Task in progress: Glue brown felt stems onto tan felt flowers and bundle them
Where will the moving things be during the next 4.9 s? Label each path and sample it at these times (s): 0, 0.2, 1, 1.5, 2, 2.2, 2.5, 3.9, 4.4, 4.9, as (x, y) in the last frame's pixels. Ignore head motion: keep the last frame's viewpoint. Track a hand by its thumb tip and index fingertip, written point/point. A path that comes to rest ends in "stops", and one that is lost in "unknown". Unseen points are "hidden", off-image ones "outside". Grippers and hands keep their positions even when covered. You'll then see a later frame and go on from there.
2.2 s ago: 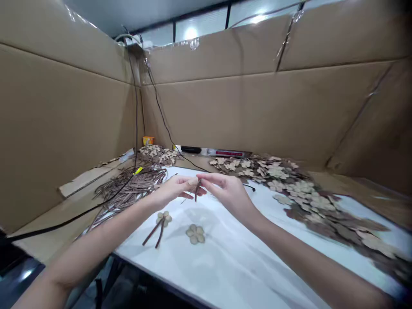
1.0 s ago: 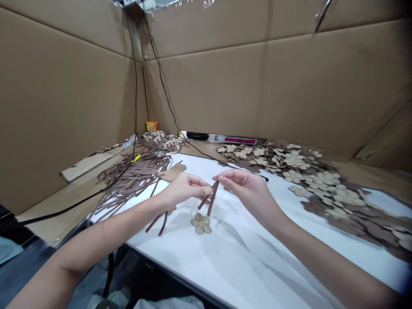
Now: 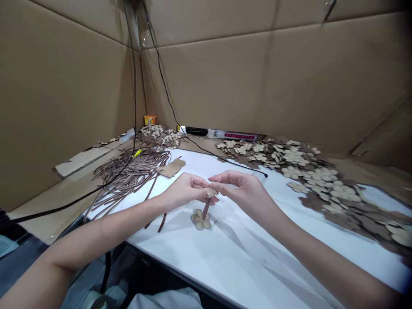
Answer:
folded brown felt stem: (207, 206) (206, 204) (209, 198) (210, 197) (210, 199) (209, 200) (205, 200) (193, 199) (190, 196) (187, 196)
left hand: (219, 192)/(217, 193) (219, 193)/(216, 195) (215, 182)/(215, 192) (216, 180)/(216, 190) (217, 186)/(218, 190) (217, 185)/(218, 188) (216, 182)/(215, 186) (197, 211)/(194, 213) (194, 208)/(188, 210) (196, 209)/(190, 213)
right hand: (211, 181)/(210, 182) (212, 182)/(212, 187) (213, 179)/(213, 186) (214, 178)/(213, 186) (214, 179)/(215, 186) (215, 178)/(213, 187) (217, 176)/(212, 181) (201, 224)/(209, 218) (208, 219)/(199, 205) (206, 214)/(203, 206)

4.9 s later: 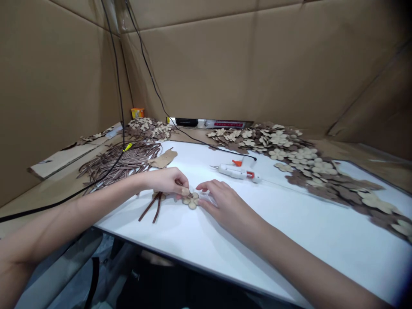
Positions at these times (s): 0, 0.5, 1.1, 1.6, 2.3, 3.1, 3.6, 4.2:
folded brown felt stem: (180, 184) (179, 184) hidden hidden (168, 191) (177, 193) (177, 201) (175, 191)
tan felt flower: (191, 200) (190, 199) (189, 199) (189, 200) (188, 200) (189, 200) (190, 199) (191, 192)
left hand: (191, 195)/(185, 200) (190, 195)/(184, 200) (188, 197)/(184, 200) (185, 198)/(183, 199) (184, 200)/(178, 201) (187, 196)/(187, 196) (187, 200)/(184, 199) (189, 191)/(186, 186)
right hand: (201, 199)/(197, 192) (199, 201)/(196, 198) (200, 202)/(194, 200) (199, 202)/(193, 200) (203, 203)/(191, 202) (213, 204)/(196, 203) (218, 202)/(195, 203) (225, 195)/(197, 189)

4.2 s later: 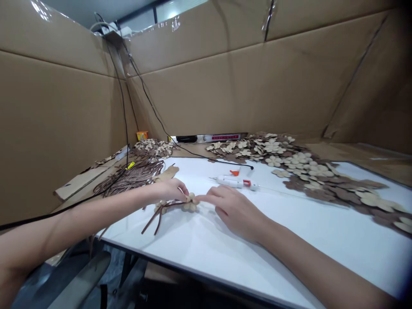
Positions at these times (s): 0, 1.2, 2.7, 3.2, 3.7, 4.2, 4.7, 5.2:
folded brown felt stem: (176, 203) (187, 215) (201, 217) (203, 219) (204, 217) (202, 216) (203, 218) (198, 210)
tan felt flower: (190, 203) (197, 203) (201, 200) (204, 201) (203, 199) (202, 197) (201, 198) (195, 192)
left hand: (189, 203)/(187, 198) (201, 197)/(200, 210) (205, 194)/(209, 206) (210, 197)/(210, 210) (207, 197)/(207, 208) (204, 195)/(206, 204) (204, 200)/(203, 204) (199, 193)/(196, 198)
right hand: (221, 203)/(195, 200) (200, 195)/(211, 208) (203, 195)/(206, 201) (210, 196)/(210, 202) (205, 193)/(207, 199) (202, 194)/(203, 200) (201, 194)/(200, 192) (201, 192)/(196, 197)

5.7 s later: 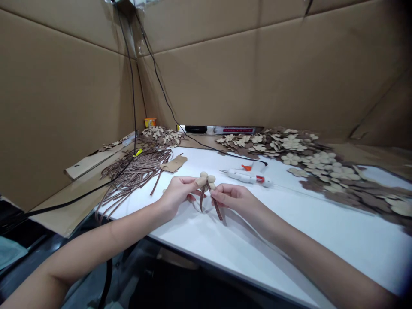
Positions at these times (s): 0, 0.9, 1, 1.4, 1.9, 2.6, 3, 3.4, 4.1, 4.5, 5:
tan felt flower: (206, 181) (208, 182) (207, 182) (205, 181) (204, 180) (203, 181) (202, 183) (202, 186) stops
left hand: (209, 179)/(212, 185) (211, 180)/(212, 187) (210, 180)/(212, 187) (207, 179)/(207, 185) (206, 178)/(206, 185) (205, 175)/(205, 186) (203, 179)/(204, 188) (210, 186)/(202, 195) (207, 184)/(201, 192) (208, 186)/(202, 193) (211, 189)/(204, 197)
right hand: (208, 190)/(216, 204) (198, 196)/(206, 207) (199, 197)/(204, 207) (202, 196)/(211, 209) (201, 196)/(209, 210) (203, 191)/(201, 206) (207, 190)/(212, 206) (211, 195)/(216, 211) (208, 196)/(212, 211) (210, 187)/(205, 204) (206, 191)/(208, 208)

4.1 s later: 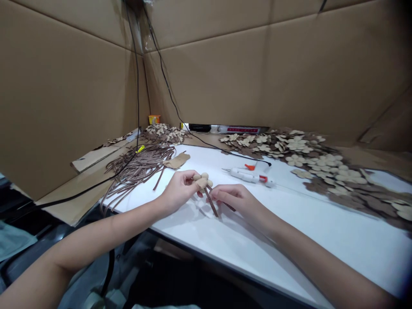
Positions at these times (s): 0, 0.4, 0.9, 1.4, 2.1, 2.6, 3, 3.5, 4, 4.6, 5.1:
tan felt flower: (203, 182) (204, 184) (204, 185) (207, 185) (204, 186) (208, 189) (206, 186) (203, 182) (200, 181) (207, 187) (208, 187)
left hand: (211, 181)/(204, 188) (211, 183)/(205, 190) (215, 186)/(207, 193) (215, 185)/(209, 192) (217, 189)/(208, 194) (216, 188)/(209, 195) (213, 181)/(204, 191) (209, 179)/(206, 186) (209, 174)/(201, 187) (214, 187)/(204, 193) (210, 178)/(207, 193)
right hand: (212, 192)/(214, 207) (213, 183)/(208, 200) (210, 188)/(211, 204) (211, 190)/(215, 189) (211, 198)/(208, 189) (218, 195)/(211, 196) (215, 195)/(207, 196) (219, 196)/(202, 190) (226, 198)/(207, 195) (216, 188)/(214, 200) (210, 193)/(209, 203)

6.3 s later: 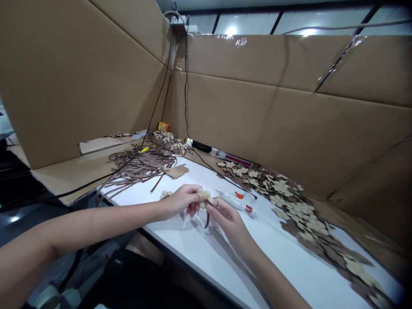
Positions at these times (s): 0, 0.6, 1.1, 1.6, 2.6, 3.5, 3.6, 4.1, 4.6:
folded brown felt stem: (208, 217) (211, 215) (211, 208) (210, 207) (211, 207) (212, 210) (213, 213) (214, 210) (212, 205)
right hand: (208, 204)/(212, 215) (211, 201)/(214, 213) (210, 200)/(215, 212) (209, 202)/(213, 214) (216, 201)/(214, 211) (216, 201)/(205, 210) (210, 205)/(208, 214) stops

